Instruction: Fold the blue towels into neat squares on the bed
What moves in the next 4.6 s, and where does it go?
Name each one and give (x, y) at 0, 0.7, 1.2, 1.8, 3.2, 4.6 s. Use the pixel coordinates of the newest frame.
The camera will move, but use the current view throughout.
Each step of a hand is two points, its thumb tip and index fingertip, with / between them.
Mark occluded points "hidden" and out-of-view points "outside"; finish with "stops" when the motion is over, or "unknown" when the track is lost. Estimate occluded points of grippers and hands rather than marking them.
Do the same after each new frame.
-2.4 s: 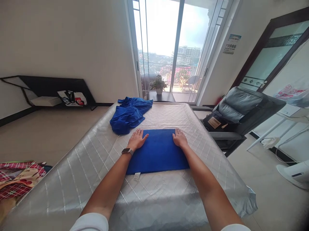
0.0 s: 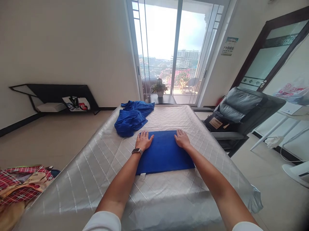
left hand: (153, 136)/(147, 131) (151, 134)/(146, 129) (181, 139)/(178, 134) (147, 142)/(140, 137) (172, 149)/(168, 141) (181, 166)/(178, 153)
right hand: (175, 135)/(177, 130) (175, 138)/(178, 133) (177, 140)/(177, 133) (176, 138)/(178, 132) (176, 148)/(179, 141) (182, 165)/(182, 155)

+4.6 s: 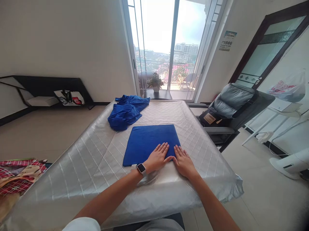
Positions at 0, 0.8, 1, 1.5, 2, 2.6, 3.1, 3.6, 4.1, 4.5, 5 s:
left hand: (172, 157)/(170, 146) (139, 161)/(137, 150) (139, 162)/(136, 151) (171, 131)/(169, 126) (145, 131)/(141, 127) (130, 128)/(131, 127) (131, 130)/(134, 129) (130, 130)/(132, 129) (131, 131)/(132, 130) (150, 128)/(152, 126) (167, 130)/(163, 126)
right hand: (173, 156)/(174, 148) (169, 136)/(170, 131) (168, 129)/(170, 124) (169, 129)/(171, 125) (169, 129)/(171, 125) (169, 129)/(171, 124) (171, 127)/(171, 124) (173, 126)/(172, 122) (169, 130)/(171, 125) stops

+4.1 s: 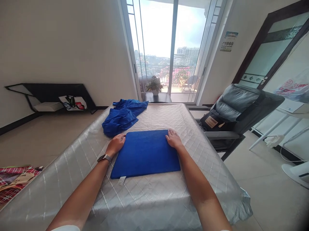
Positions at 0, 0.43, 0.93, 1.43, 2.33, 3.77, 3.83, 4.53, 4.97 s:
left hand: (125, 137)/(127, 136) (145, 134)/(147, 132) (163, 136)/(160, 131) (133, 138)/(128, 133) (133, 138)/(130, 133) (135, 142)/(131, 136) (132, 142)/(129, 137) stops

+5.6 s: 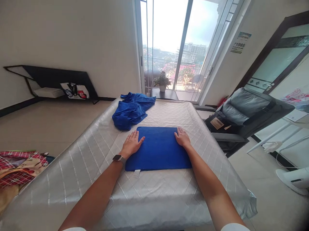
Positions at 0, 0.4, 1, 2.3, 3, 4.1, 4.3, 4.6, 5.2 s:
left hand: (143, 138)/(137, 132) (171, 138)/(167, 132) (144, 132)/(139, 127) (152, 133)/(149, 127) (156, 140)/(151, 133) (145, 141)/(138, 134) (144, 141)/(138, 134) (145, 140)/(138, 133) (175, 149)/(171, 140)
right hand: (175, 132)/(178, 128) (175, 133)/(177, 128) (175, 133)/(178, 128) (175, 138)/(177, 132) (175, 139)/(178, 133) (176, 145)/(179, 139) stops

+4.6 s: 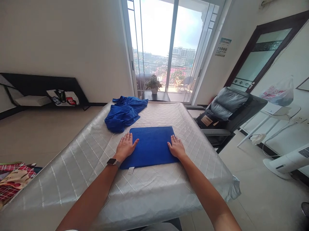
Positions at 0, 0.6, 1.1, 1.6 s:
left hand: (139, 140)/(132, 134) (168, 146)/(164, 139) (133, 155)/(130, 146) (158, 156)/(156, 145)
right hand: (168, 143)/(172, 136) (168, 143)/(172, 137) (169, 144)/(172, 137) (173, 160)/(175, 150)

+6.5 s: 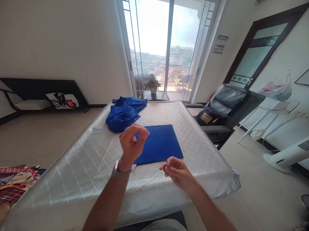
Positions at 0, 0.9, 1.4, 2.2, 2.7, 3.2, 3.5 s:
left hand: (145, 129)/(147, 131) (164, 143)/(163, 136) (168, 133)/(166, 129) (145, 131)/(140, 127) (139, 132)/(133, 128) stops
right hand: (165, 168)/(167, 166) (166, 131)/(169, 126) stops

